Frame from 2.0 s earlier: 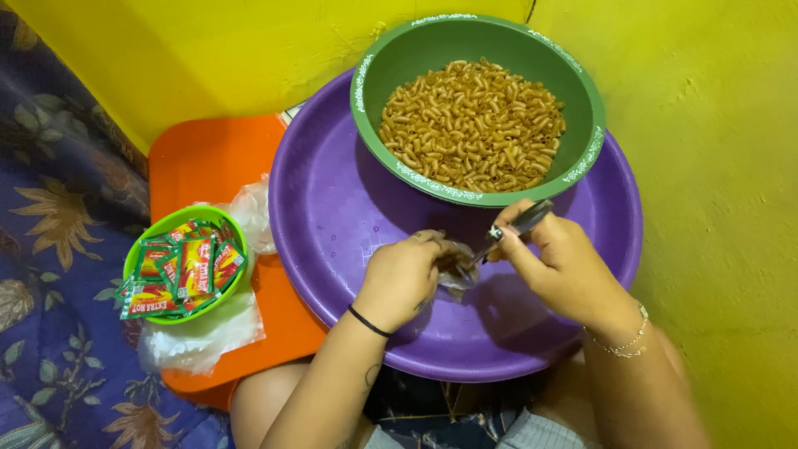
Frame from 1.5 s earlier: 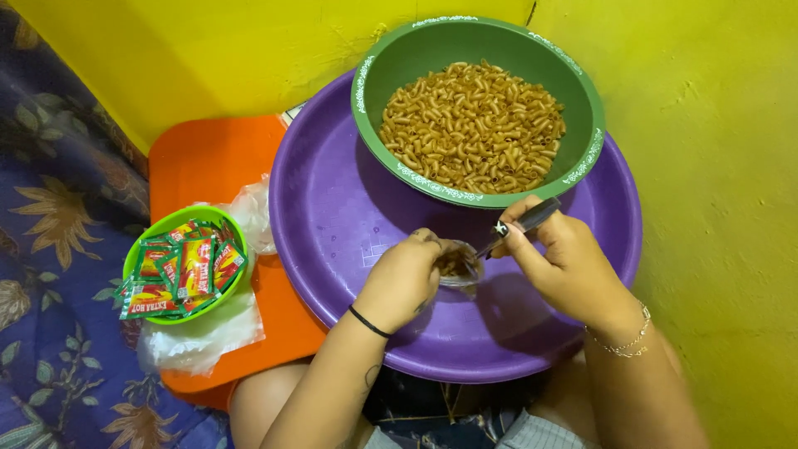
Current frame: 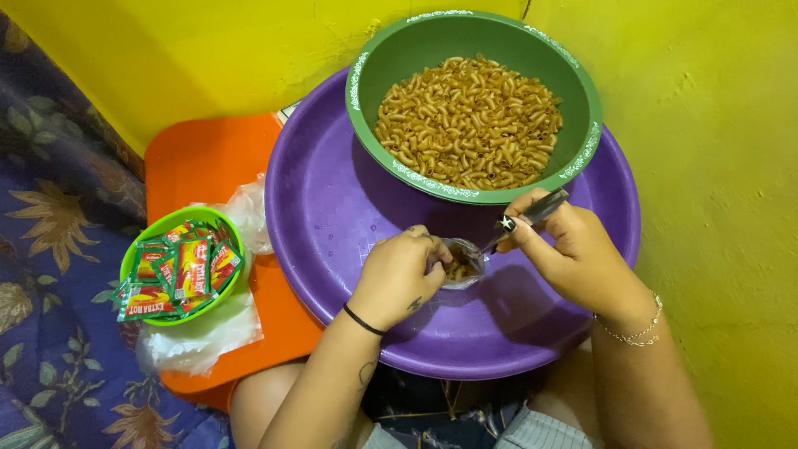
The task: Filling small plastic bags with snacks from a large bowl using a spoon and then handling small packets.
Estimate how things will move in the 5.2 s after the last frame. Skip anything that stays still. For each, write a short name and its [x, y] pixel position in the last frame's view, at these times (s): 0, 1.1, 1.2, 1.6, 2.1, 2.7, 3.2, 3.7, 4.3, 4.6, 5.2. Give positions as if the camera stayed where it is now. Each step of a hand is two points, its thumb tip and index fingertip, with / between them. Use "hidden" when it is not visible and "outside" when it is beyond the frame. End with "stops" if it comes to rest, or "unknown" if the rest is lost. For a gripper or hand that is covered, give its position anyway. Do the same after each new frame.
left hand: [435, 272]/[442, 269] [428, 259]/[446, 253] [428, 263]/[446, 253] [431, 262]/[444, 253] [432, 264]/[448, 248] [428, 262]/[450, 248] [429, 264]/[449, 245] [432, 264]/[444, 246] [428, 260]/[440, 252] [431, 260]/[446, 247] [427, 263]/[444, 246]
right hand: [512, 228]/[505, 229] [499, 233]/[492, 234] [493, 236]/[483, 238] [506, 228]/[497, 226] [502, 228]/[493, 231] [492, 230]/[481, 230] [495, 232]/[486, 232] [492, 228]/[483, 227] [491, 234]/[482, 235] [502, 225]/[493, 223] [502, 223]/[493, 220]

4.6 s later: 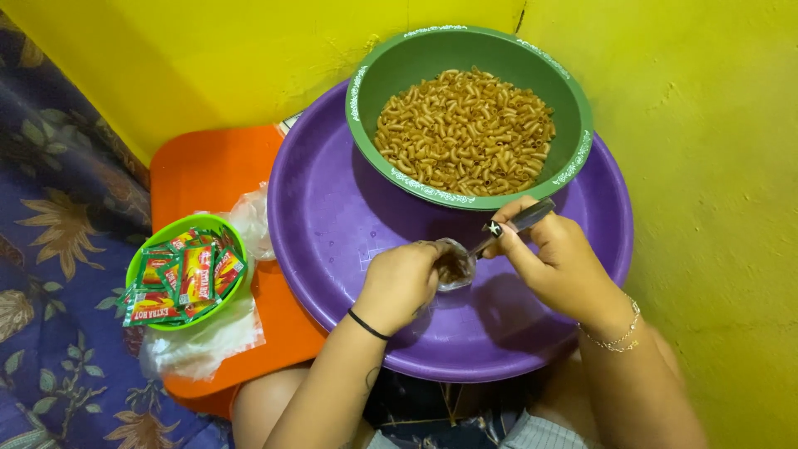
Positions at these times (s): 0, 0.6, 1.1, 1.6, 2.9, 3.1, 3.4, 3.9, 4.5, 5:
metal spoon: [499, 236] [499, 234] [500, 233] [499, 234] [559, 168] [534, 175] [512, 174] [514, 166] [547, 201] [522, 240]
right hand: [500, 235]/[491, 233] [499, 233]/[491, 230] [501, 231]/[493, 231] [500, 234]/[491, 233] [574, 169]/[570, 161] [547, 178]/[549, 175] [520, 180]/[521, 174] [534, 161]/[529, 168] [588, 188]/[575, 192] [544, 220]/[535, 245]

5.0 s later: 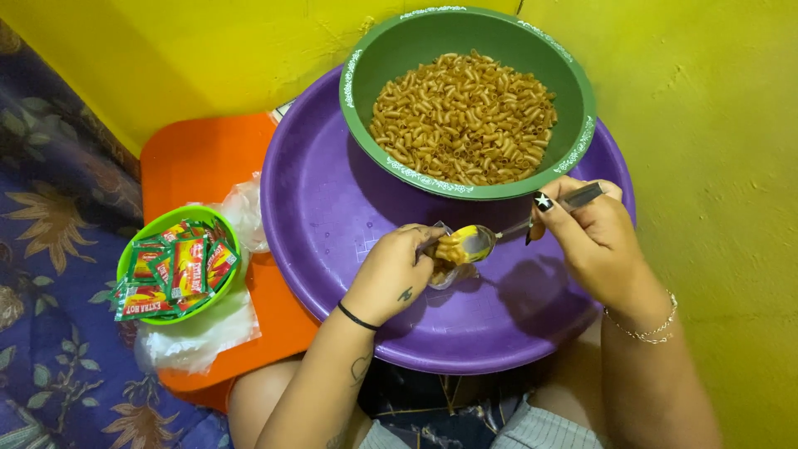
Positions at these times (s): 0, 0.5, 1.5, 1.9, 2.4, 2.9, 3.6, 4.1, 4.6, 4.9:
metal spoon: [521, 227] [524, 232] [512, 229] [505, 226] [500, 230] [500, 231] [499, 230] [495, 232] [496, 231] [501, 229]
right hand: [543, 207]/[534, 232] [548, 224]/[535, 235] [531, 215]/[528, 209] [509, 215]/[505, 218] [503, 221]/[498, 225] [505, 224]/[496, 230] [500, 222]/[492, 229] [495, 228]/[488, 234] [496, 226]/[489, 232] [500, 221]/[494, 228]

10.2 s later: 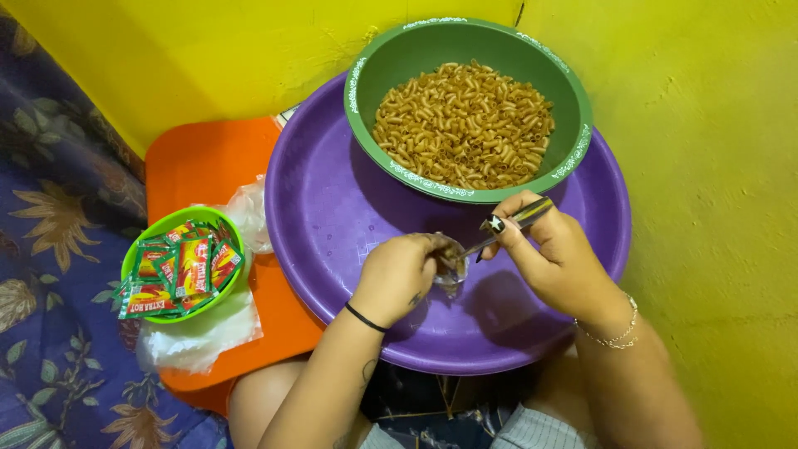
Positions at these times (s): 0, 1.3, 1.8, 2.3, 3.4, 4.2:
metal spoon: [496, 233] [535, 166] [492, 166] [496, 164] [515, 239] [496, 224]
right hand: [498, 229]/[488, 235] [559, 164]/[553, 158] [501, 175]/[498, 168] [521, 160]/[517, 161] [535, 228]/[529, 230] [497, 227]/[493, 221]

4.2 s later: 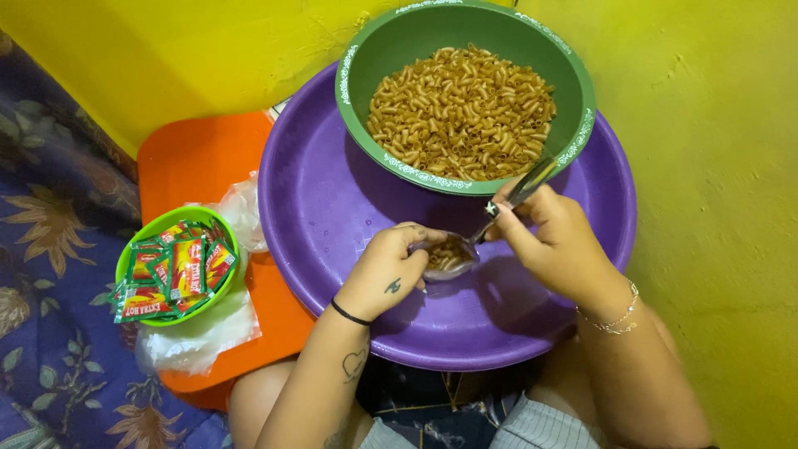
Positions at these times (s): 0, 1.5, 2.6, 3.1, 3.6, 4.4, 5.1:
metal spoon: [497, 213] [490, 215] [500, 219] [490, 224] [491, 225] [556, 158] [534, 145]
left hand: [418, 258]/[444, 240] [419, 254]/[444, 244] [427, 252]/[426, 234] [424, 254]/[439, 234] [423, 259]/[423, 240] [418, 258]/[425, 243] [424, 256]/[433, 240]
right hand: [498, 216]/[494, 210] [491, 218]/[496, 200] [503, 219]/[510, 206] [487, 226]/[493, 211] [488, 228]/[493, 214] [574, 155]/[569, 142] [548, 137]/[534, 148]

